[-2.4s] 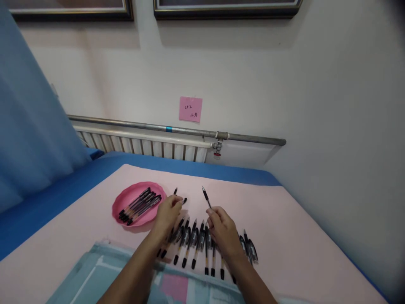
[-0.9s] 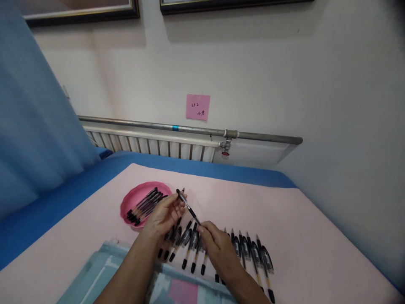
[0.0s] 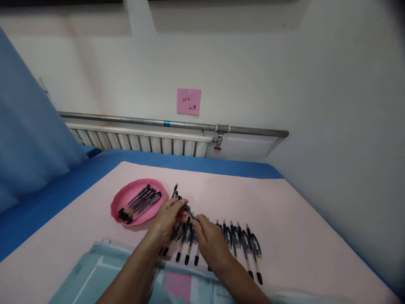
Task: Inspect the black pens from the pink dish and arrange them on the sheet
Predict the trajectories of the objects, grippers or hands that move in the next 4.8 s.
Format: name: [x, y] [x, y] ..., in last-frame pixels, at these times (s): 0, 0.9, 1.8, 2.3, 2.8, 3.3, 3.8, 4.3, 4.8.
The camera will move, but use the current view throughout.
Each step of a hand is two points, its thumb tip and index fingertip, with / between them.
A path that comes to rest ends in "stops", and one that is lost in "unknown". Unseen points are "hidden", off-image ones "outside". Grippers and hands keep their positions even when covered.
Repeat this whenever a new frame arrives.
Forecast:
right hand: [194, 220]/[190, 223] [198, 216]/[194, 219] [194, 225]/[188, 212] [277, 218]/[271, 212] [268, 218]/[262, 215] [264, 219]/[257, 214] [259, 217]/[250, 217] [256, 217]/[247, 218] [252, 219]/[243, 221]

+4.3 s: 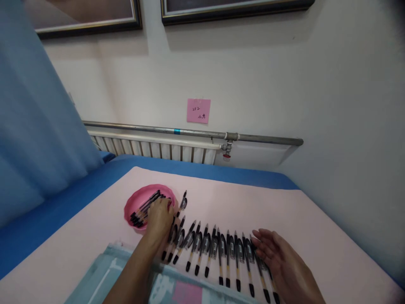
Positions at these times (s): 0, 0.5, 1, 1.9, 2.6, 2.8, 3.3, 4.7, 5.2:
black gel pen: [182, 203] [182, 203] [182, 203] [182, 203] [199, 198] [218, 216] [230, 235] [221, 233] [152, 202]
clear and black pen cap: [185, 203] hidden hidden [218, 214] [233, 213] [244, 217] [249, 219] [229, 224] [157, 194]
left hand: [170, 205]/[171, 203] [193, 205]/[191, 203] [192, 203]/[187, 199] [215, 223]/[218, 216] [198, 202]/[197, 202] [215, 219]/[215, 223] [231, 239]/[225, 245] [224, 235]/[219, 240] [153, 203]/[152, 205]
right hand: [270, 230]/[260, 230] [267, 232]/[256, 233] [277, 235]/[259, 237] [218, 219]/[214, 222] [233, 215]/[231, 222] [247, 216]/[242, 218] [252, 217]/[247, 220] [227, 224]/[227, 232] [223, 229]/[219, 230]

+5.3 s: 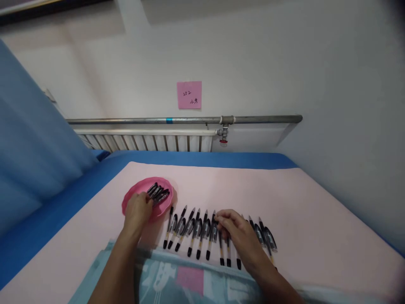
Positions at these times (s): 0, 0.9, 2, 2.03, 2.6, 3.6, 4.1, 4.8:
black gel pen: [168, 227] hidden [212, 224] [212, 223] [207, 240] [210, 236] [212, 226] [146, 196]
clear and black pen cap: [174, 222] hidden hidden hidden [182, 201] [198, 210] [204, 203] [153, 187]
right hand: [219, 216]/[216, 216] [217, 219]/[214, 221] [212, 220]/[211, 229] [212, 220]/[211, 230] [203, 235]/[201, 244] [207, 230]/[207, 237] [209, 220]/[208, 228] [210, 226]/[207, 229]

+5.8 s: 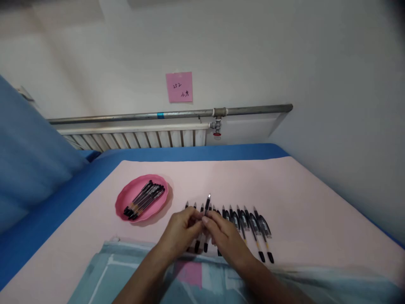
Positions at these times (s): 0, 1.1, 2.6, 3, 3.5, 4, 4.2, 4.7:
black gel pen: [204, 216] [203, 235] [207, 235] [201, 223] [132, 188] [140, 191] stops
clear and black pen cap: hidden [180, 200] [197, 209] [190, 199] [136, 176] [152, 182] stops
left hand: [203, 220]/[203, 222] [182, 199]/[180, 199] [199, 210]/[196, 215] [190, 202]/[190, 202] [135, 182]/[134, 176] [176, 207]/[176, 208] [180, 212]/[180, 214] [183, 217]/[180, 222]
right hand: [205, 217]/[203, 223] [198, 229]/[202, 244] [199, 228]/[204, 240] [200, 219]/[200, 227] [203, 223]/[201, 228] stops

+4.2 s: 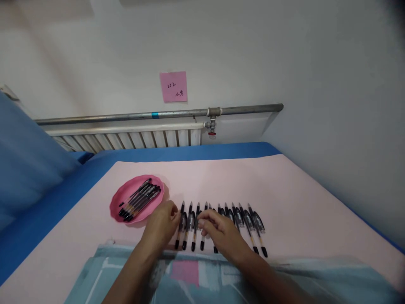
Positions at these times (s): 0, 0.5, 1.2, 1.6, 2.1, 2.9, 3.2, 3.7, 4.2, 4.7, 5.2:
black gel pen: [180, 225] [177, 217] [209, 219] [207, 225] [199, 234] [206, 228] [203, 218] [125, 189] [132, 188] stops
clear and black pen cap: [184, 220] [184, 220] [186, 219] [184, 213] [179, 200] [193, 206] [193, 202] [126, 175] [147, 186] stops
black gel pen: [187, 226] [187, 226] [187, 226] [187, 226] [187, 226] [187, 226] [187, 226] [187, 226] [187, 226] [187, 226] [184, 214]
left hand: [176, 212]/[177, 213] [179, 216]/[177, 221] [186, 217]/[184, 218] [183, 217]/[181, 218] [180, 200]/[180, 201] [197, 208]/[194, 214] [199, 209]/[198, 211] [130, 183]/[130, 176] [158, 192]/[158, 190] [187, 224]/[187, 222] [186, 215]/[184, 220]
right hand: [202, 220]/[198, 224] [201, 222]/[198, 224] [207, 208]/[208, 223] [202, 216]/[206, 229] [195, 230]/[199, 243] [198, 221]/[203, 236] [199, 217]/[203, 230] [203, 214]/[202, 225] [207, 212]/[206, 221] [207, 213]/[205, 220] [204, 215]/[202, 223]

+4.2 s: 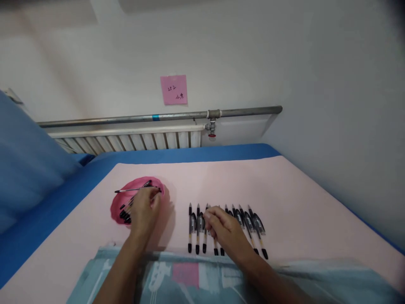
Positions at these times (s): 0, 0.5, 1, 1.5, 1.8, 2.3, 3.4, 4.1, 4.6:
black gel pen: [190, 228] [190, 228] [184, 215] [212, 211] [210, 214] [199, 233] [200, 229] [201, 214] [129, 192]
clear and black pen cap: [194, 222] [194, 222] [194, 222] [194, 220] [190, 221] [177, 202] [189, 208] [192, 198] [136, 181]
left hand: [158, 194]/[158, 192] [187, 226]/[187, 223] [186, 217]/[185, 222] [193, 215]/[191, 217] [189, 225]/[188, 223] [178, 200]/[180, 200] [192, 206]/[194, 209] [198, 207]/[201, 209] [132, 189]/[132, 183]
right hand: [207, 213]/[207, 222] [207, 214]/[205, 221] [204, 217]/[202, 225] [211, 207]/[211, 219] [208, 210]/[211, 222] [196, 228]/[199, 239] [197, 227]/[201, 239] [199, 217]/[201, 230] [204, 216]/[203, 225]

